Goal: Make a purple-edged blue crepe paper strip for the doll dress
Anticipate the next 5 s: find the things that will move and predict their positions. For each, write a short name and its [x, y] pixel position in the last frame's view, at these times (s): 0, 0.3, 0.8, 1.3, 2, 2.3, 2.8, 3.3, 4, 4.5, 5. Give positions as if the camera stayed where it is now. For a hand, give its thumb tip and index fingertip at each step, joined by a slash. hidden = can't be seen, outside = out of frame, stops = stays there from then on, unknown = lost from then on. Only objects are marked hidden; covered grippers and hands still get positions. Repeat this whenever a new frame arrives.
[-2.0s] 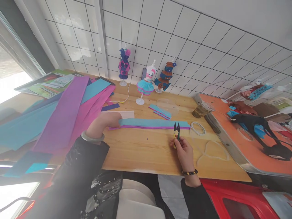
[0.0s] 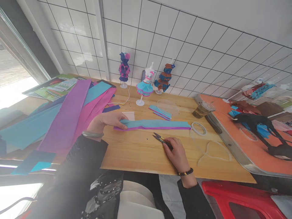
blue crepe paper strip with purple edge: [154, 125] [155, 125] [155, 124] [154, 120] [152, 120] [150, 120] [143, 119] [138, 119] [129, 129] stops
black and yellow thread snips: [162, 141] [162, 141] [163, 140] [163, 140] [164, 141] [164, 141] [164, 141] [164, 141] [162, 142] [192, 137] [192, 141]
white double-sided tape roll: [198, 128] [198, 128] [198, 128] [198, 128] [198, 128] [198, 128] [192, 128] [190, 128] stops
left hand: [127, 129]/[122, 128] [128, 129]/[123, 128] [130, 128]/[127, 127] [127, 121]/[126, 122] [125, 122]/[123, 123] [123, 120]/[118, 122] [115, 107]/[111, 113] [101, 104]/[95, 100] [172, 130]/[168, 124] [175, 133]/[171, 126] [180, 128]/[173, 128]
right hand: [166, 144]/[165, 141] [165, 144]/[164, 141] [166, 144]/[165, 141] [165, 144]/[165, 141] [188, 127]/[187, 126] [189, 128]/[188, 127] [184, 129]/[182, 127] [182, 129]/[181, 128] [165, 148]/[162, 143] [193, 143]/[190, 139] [190, 143]/[192, 143]

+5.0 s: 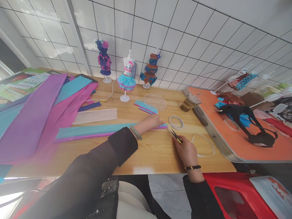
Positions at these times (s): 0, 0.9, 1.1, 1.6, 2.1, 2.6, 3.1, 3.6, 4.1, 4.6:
blue crepe paper strip with purple edge: [112, 129] [111, 129] [111, 129] [109, 128] [108, 128] [108, 129] [107, 129] [106, 128] [110, 129] [110, 129]
black and yellow thread snips: [177, 137] [184, 137] [189, 136] [191, 133] [173, 128] [170, 127] [172, 129] [177, 136] [179, 145] [178, 147]
left hand: [164, 124]/[158, 124] [162, 129]/[158, 125] [162, 128]/[158, 125] [161, 128]/[156, 123] [160, 126]/[156, 122] [160, 126]/[155, 120] [159, 124]/[154, 119] [161, 118]/[159, 115] [160, 124]/[161, 119] [179, 139]/[180, 142]
right hand: [175, 139]/[177, 139] [182, 138]/[181, 142] [187, 139]/[187, 141] [187, 135]/[192, 135] [174, 133]/[179, 132] [170, 130]/[175, 131] [173, 133]/[177, 132] [177, 141]/[182, 136] [179, 150]/[183, 149] [179, 152]/[181, 149]

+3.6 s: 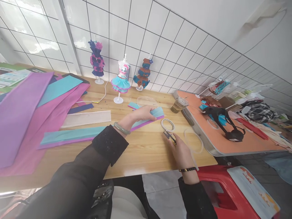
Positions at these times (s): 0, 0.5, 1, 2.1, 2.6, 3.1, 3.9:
black and yellow thread snips: [170, 136] [171, 144] [170, 146] [179, 145] [179, 142] [179, 142] [172, 125]
thin white tape backing strip: [193, 136] [193, 136] [193, 136] [196, 138] [195, 138] [193, 139] [175, 155]
left hand: [155, 120]/[153, 116] [154, 125]/[155, 121] [171, 138]/[172, 141] [171, 136]/[172, 139] [169, 133]/[172, 128] [170, 143]/[170, 140] [167, 138]/[167, 140]
right hand: [170, 141]/[174, 135] [172, 149]/[175, 147] [171, 150]/[173, 148] [180, 146]/[179, 148] [182, 145]/[178, 144] [174, 145]/[175, 147] [170, 130]/[169, 129]

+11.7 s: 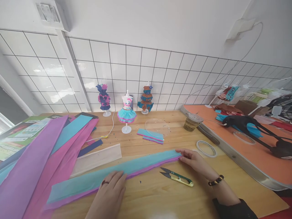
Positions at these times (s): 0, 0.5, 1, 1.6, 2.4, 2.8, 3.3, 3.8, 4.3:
blue crepe paper strip with purple edge: [122, 170] [120, 170] [122, 170] [126, 169] [137, 171] [145, 166] [156, 156] [153, 146] [142, 143]
left hand: [121, 186]/[127, 176] [122, 182]/[128, 174] [121, 183]/[127, 180] [123, 180]/[126, 174] [111, 176]/[111, 181] [125, 173]/[126, 156] [133, 169]/[133, 167] [145, 187]/[148, 188] [147, 184]/[151, 172]
right hand: [179, 157]/[174, 152] [178, 156]/[174, 154] [179, 158]/[178, 158] [187, 153]/[183, 142] [206, 149]/[201, 138] [217, 146]/[214, 133] [217, 122]/[218, 110] [174, 99]/[175, 92] [154, 93]/[154, 86]

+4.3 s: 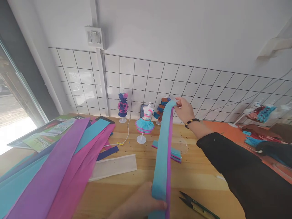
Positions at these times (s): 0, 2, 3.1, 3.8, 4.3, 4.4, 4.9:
blue crepe paper strip with purple edge: [163, 158] [156, 162] [149, 166] [150, 164] [148, 162] [148, 162] [146, 160]
right hand: [176, 107]/[175, 100] [159, 118]/[158, 118] [161, 204]/[157, 186] [156, 202]/[155, 200] [156, 201]/[155, 202] [157, 200]/[156, 201] [159, 201]/[156, 198]

